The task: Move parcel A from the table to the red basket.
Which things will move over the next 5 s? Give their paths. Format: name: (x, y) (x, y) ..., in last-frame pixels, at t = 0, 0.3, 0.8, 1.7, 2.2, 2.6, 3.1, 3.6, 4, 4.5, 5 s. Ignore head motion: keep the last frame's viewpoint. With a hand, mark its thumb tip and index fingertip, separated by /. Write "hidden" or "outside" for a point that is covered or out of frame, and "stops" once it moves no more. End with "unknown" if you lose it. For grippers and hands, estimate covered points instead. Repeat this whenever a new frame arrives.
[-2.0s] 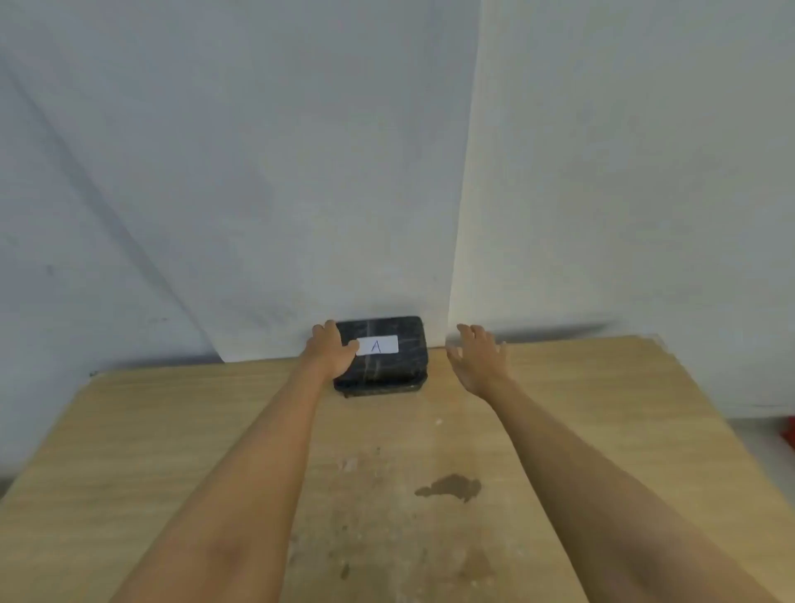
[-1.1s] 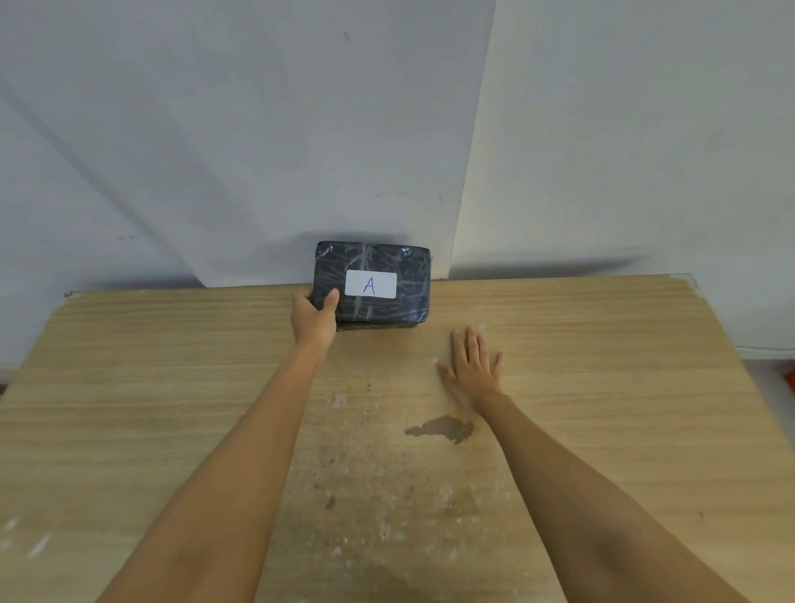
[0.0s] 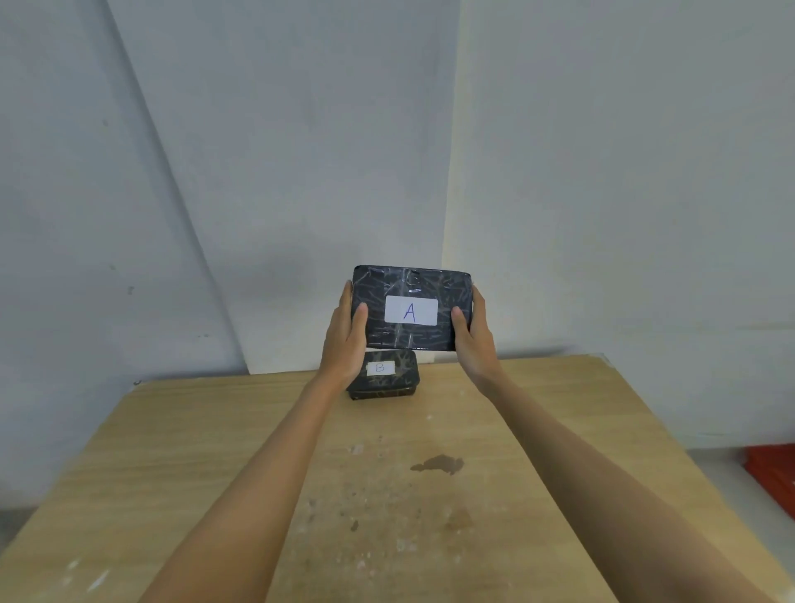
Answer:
black wrapped parcel labeled A: (411, 308) (472, 334) (751, 436) outside outside outside outside outside (793, 470) stops
left hand: (364, 304)/(353, 279) (410, 304)/(409, 289) (677, 385)/(680, 374) outside outside outside outside outside (773, 463)/(767, 464) (771, 466)/(765, 469) (784, 453)/(776, 456)
right hand: (458, 308)/(468, 283) (534, 338)/(542, 309) outside outside outside outside outside outside outside outside outside

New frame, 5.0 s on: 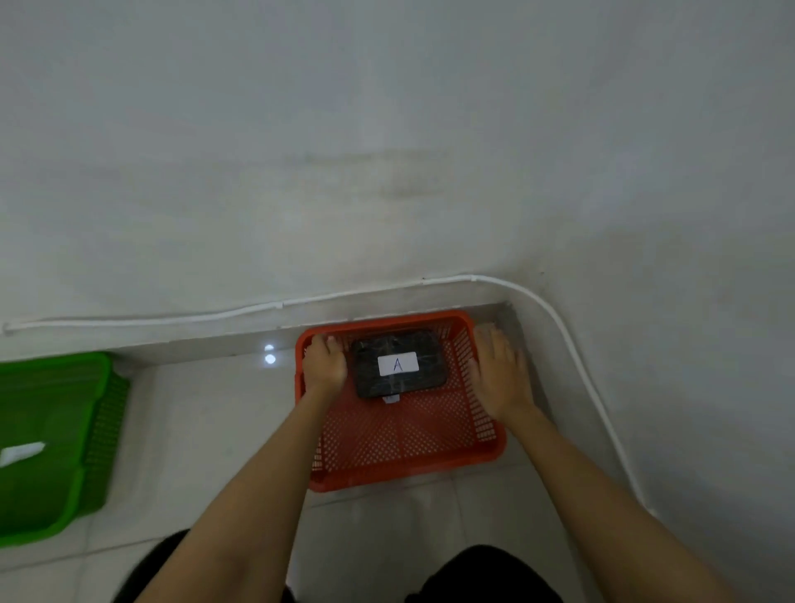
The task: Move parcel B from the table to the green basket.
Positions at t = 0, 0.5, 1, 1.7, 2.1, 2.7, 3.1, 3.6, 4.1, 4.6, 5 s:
left hand: (327, 340)/(330, 342) outside unknown
right hand: (475, 358)/(480, 328) outside unknown

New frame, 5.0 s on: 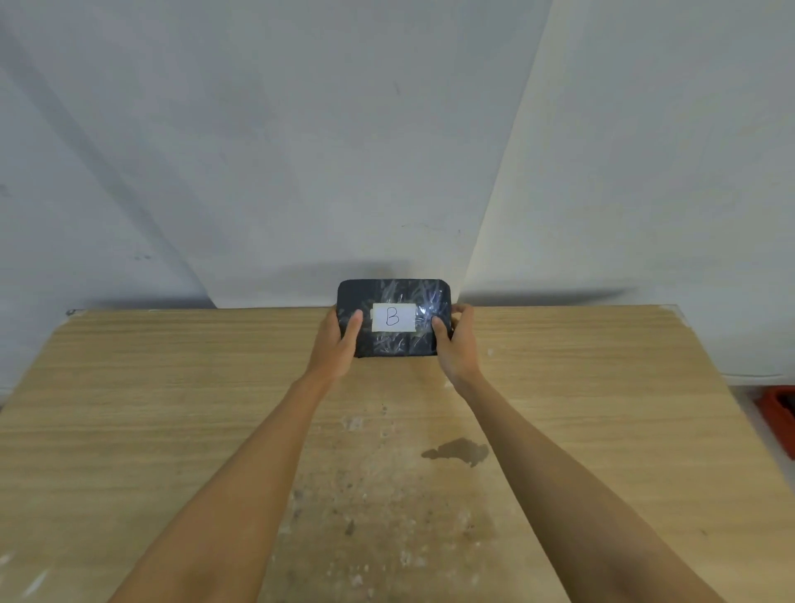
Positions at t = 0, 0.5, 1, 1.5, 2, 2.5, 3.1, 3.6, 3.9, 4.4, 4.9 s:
black wrapped parcel labeled B: (394, 317) (461, 320) (576, 397) outside outside outside outside (670, 419) (648, 416) (638, 412) (650, 414)
left hand: (359, 313)/(359, 307) (399, 299)/(396, 297) (504, 367)/(484, 356) (759, 555)/(703, 519) outside outside (779, 391)/(755, 395) (651, 410)/(636, 411) (631, 409)/(617, 408) (621, 407)/(605, 407) (637, 407)/(621, 400)
right hand: (438, 321)/(445, 316) (520, 322)/(528, 296) (664, 394)/(660, 352) outside outside outside outside (712, 419)/(705, 406) (688, 420)/(684, 408) stops

